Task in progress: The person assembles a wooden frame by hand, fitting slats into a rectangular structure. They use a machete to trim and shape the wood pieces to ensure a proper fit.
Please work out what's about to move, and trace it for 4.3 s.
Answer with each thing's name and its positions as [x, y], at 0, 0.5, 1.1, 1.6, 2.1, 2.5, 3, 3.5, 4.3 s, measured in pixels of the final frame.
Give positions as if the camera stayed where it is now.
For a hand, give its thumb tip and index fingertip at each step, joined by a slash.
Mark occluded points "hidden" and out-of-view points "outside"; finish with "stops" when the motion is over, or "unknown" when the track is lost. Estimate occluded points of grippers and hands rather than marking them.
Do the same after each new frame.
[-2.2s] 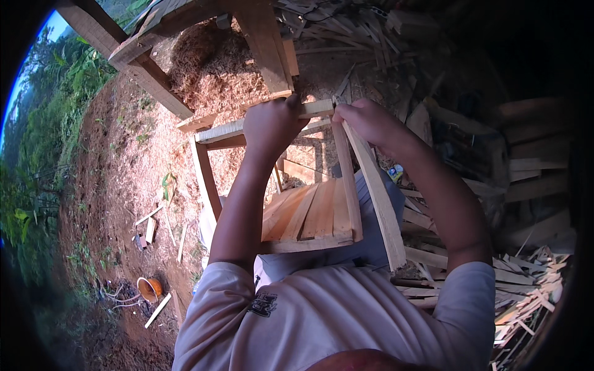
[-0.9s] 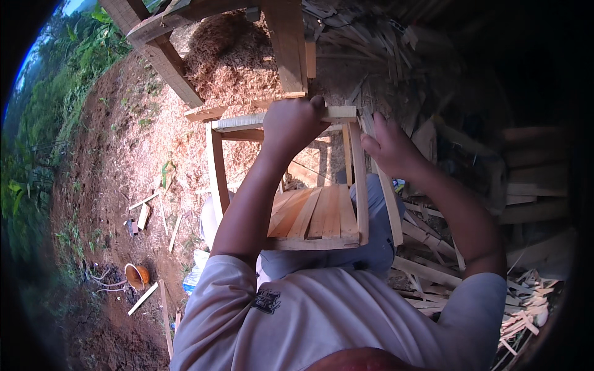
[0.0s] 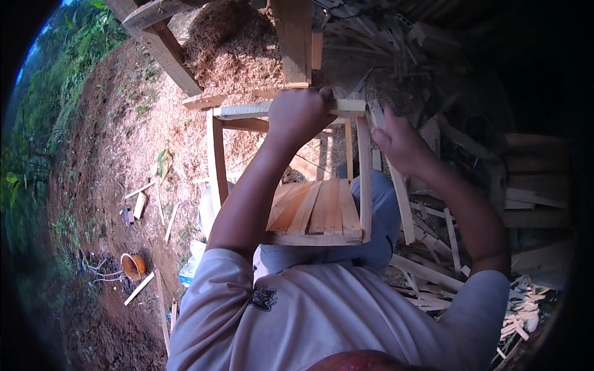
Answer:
wooden frame with slatted panel: [291, 176] [269, 158] [286, 145] [282, 144] [281, 149] [282, 155] [285, 161] stops
short wooden slat: [396, 172] [454, 189] [418, 184] [432, 177] [427, 187] [402, 169] [405, 154] stops
wooden slat with nailed end: [366, 178] [327, 134] [330, 138] [322, 138] [326, 141] [345, 147] [337, 158] [338, 161] [337, 142]
left hand: [333, 117]/[321, 106] [271, 93]/[258, 93] [285, 84]/[276, 82] [281, 84]/[270, 82] [284, 87]/[272, 84] [298, 93]/[287, 89] [294, 100]/[282, 98] [288, 99]/[275, 95] [295, 90]/[277, 72]
right hand: [372, 127]/[382, 129] [450, 152]/[455, 130] [428, 156]/[429, 152] [425, 178]/[447, 164] [424, 186]/[441, 175] [402, 160]/[409, 152] [340, 105]/[343, 97] [320, 115]/[329, 96] [326, 137]/[322, 140]

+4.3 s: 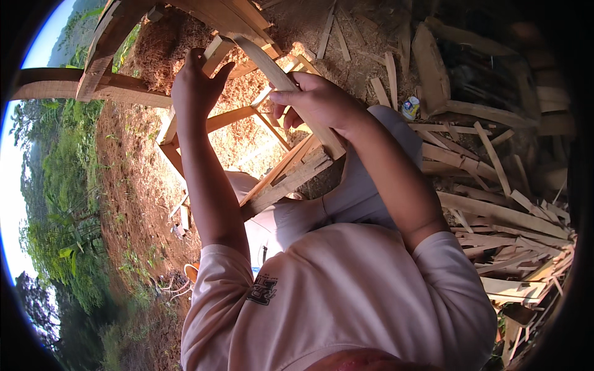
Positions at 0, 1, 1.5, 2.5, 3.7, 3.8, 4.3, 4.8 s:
wooden frame with slatted panel: [249, 134] [240, 122] [244, 122] [243, 125] [248, 121] [246, 123] [244, 122] [240, 129]
wooden slat with nailed end: [292, 93] [287, 74] [298, 77] [311, 79] [329, 94] [318, 75] [311, 67] [302, 72]
left hand: [231, 63]/[205, 57] [310, 158]/[293, 155] [312, 156]/[295, 156] [311, 156]/[300, 156] [317, 154]/[301, 155] [317, 155]/[301, 154] [309, 153]/[297, 153] [311, 154]/[303, 159]
right hand: [272, 94]/[276, 98] [283, 108]/[297, 102] [298, 106]/[303, 106] [269, 46]/[293, 74] [294, 48]/[305, 75] [284, 36]/[298, 66] [281, 27]/[295, 61] [267, 32]/[285, 60]

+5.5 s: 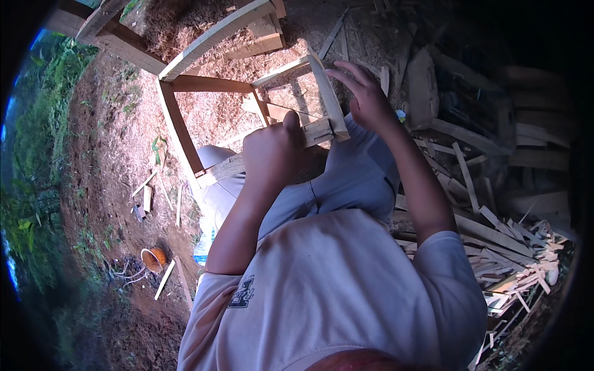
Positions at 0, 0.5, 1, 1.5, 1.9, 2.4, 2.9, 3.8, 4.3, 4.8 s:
wooden frame with slatted panel: [252, 93] [249, 77] [249, 74] [252, 65] [256, 66] [251, 62] [254, 58] [254, 60] [255, 54] [250, 59]
wooden slat with nailed end: [329, 96] [320, 94] [334, 88] [338, 70] [341, 84] [349, 102] [352, 104] [361, 111] [358, 109] [393, 120]
left hand: [308, 144]/[289, 134] [284, 112]/[269, 95] [295, 102]/[277, 89] [297, 81]/[282, 70] [298, 78]/[285, 66] [302, 77]/[288, 66] [304, 88]/[287, 77] [307, 84]/[291, 73] [304, 85]/[287, 77] [302, 78]/[284, 69]
right hand: [353, 91]/[332, 67] [330, 97]/[329, 85] [334, 97]/[336, 88] [328, 77]/[329, 63] [337, 94]/[346, 90] [338, 93]/[333, 90] [322, 77]/[332, 90] [335, 90]/[341, 96] [329, 84]/[338, 87] [340, 66]/[341, 69]

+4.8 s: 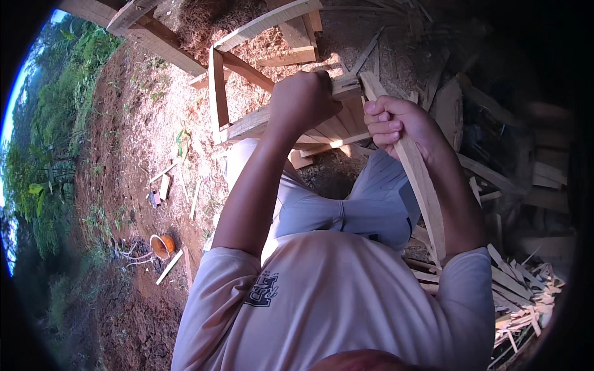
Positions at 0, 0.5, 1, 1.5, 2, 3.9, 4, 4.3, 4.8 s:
wooden frame with slatted panel: [284, 79] [274, 88] [271, 87] [287, 76] [289, 73] [277, 81] [276, 83] [281, 81] [282, 83]
wooden slat with nailed end: [413, 162] [385, 126] [379, 105] [381, 124] [381, 141] [418, 152] [419, 155] [388, 135] [383, 125]
left hand: [332, 105]/[316, 94] [341, 110]/[331, 99] [330, 99]/[323, 95] [335, 103]/[320, 91] [329, 105]/[316, 93] [334, 107]/[322, 95] stops
right hand: [371, 102]/[371, 105] [373, 119]/[375, 122] [368, 120]/[367, 118] [366, 118]/[367, 116] [369, 86]/[364, 110] [379, 78]/[375, 105] [379, 78]/[375, 105] [384, 90]/[372, 109] [382, 95]/[370, 110]

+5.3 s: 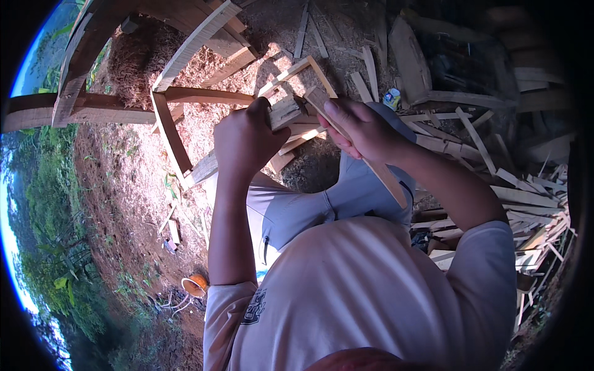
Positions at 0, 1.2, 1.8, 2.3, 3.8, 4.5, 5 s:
wooden frame with slatted panel: [232, 102] [236, 99] [255, 96] [257, 105] [260, 110] [207, 129] [201, 132]
wooden slat with nailed end: [360, 147] [388, 162] [429, 134] [445, 153] hidden hidden hidden
left hand: [281, 132]/[264, 116] [268, 139]/[253, 124] [271, 120]/[256, 108] [282, 114]/[258, 112] [241, 132]/[222, 117] [180, 173]/[191, 150] [209, 135]/[207, 136]
right hand: [326, 102]/[328, 130] [395, 110]/[385, 150] [417, 140]/[431, 137] [437, 133]/[442, 137] [379, 131]/[385, 129] [331, 111]/[334, 101] [336, 105]/[337, 95]

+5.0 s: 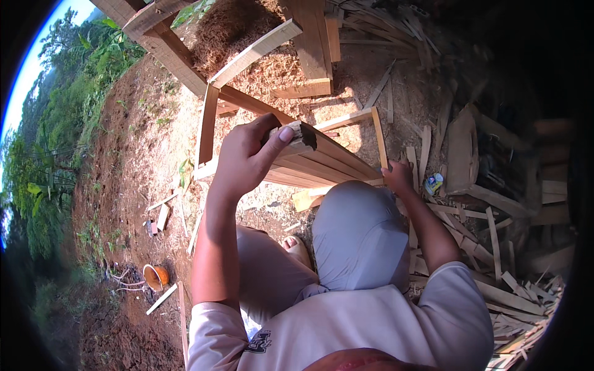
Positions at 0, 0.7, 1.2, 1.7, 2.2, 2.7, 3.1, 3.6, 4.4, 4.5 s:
wooden frame with slatted panel: [278, 125] [286, 144] [293, 142] [291, 124] [299, 121] [301, 118] [295, 117] [286, 119] [278, 121] [278, 120]
long thin wooden slat: [412, 167] [412, 167] [420, 204] [450, 148] [398, 86] [364, 100] [360, 104] [361, 94] [362, 87] [363, 86]
left hand: [290, 131]/[278, 135] [173, 137]/[180, 121] [179, 137]/[186, 125] [284, 118]/[283, 122] [306, 141]/[294, 128] [344, 170]/[314, 136] [370, 186]/[327, 151] [366, 186]/[322, 167] [364, 195]/[323, 170] [363, 195]/[322, 170]
right hand: [384, 170]/[388, 161] [423, 220]/[424, 219] [416, 226]/[422, 226] [444, 167]/[450, 159] [396, 28]/[389, 38] [356, 62]/[358, 79] [344, 60]/[347, 74] [341, 59]/[342, 70] stops

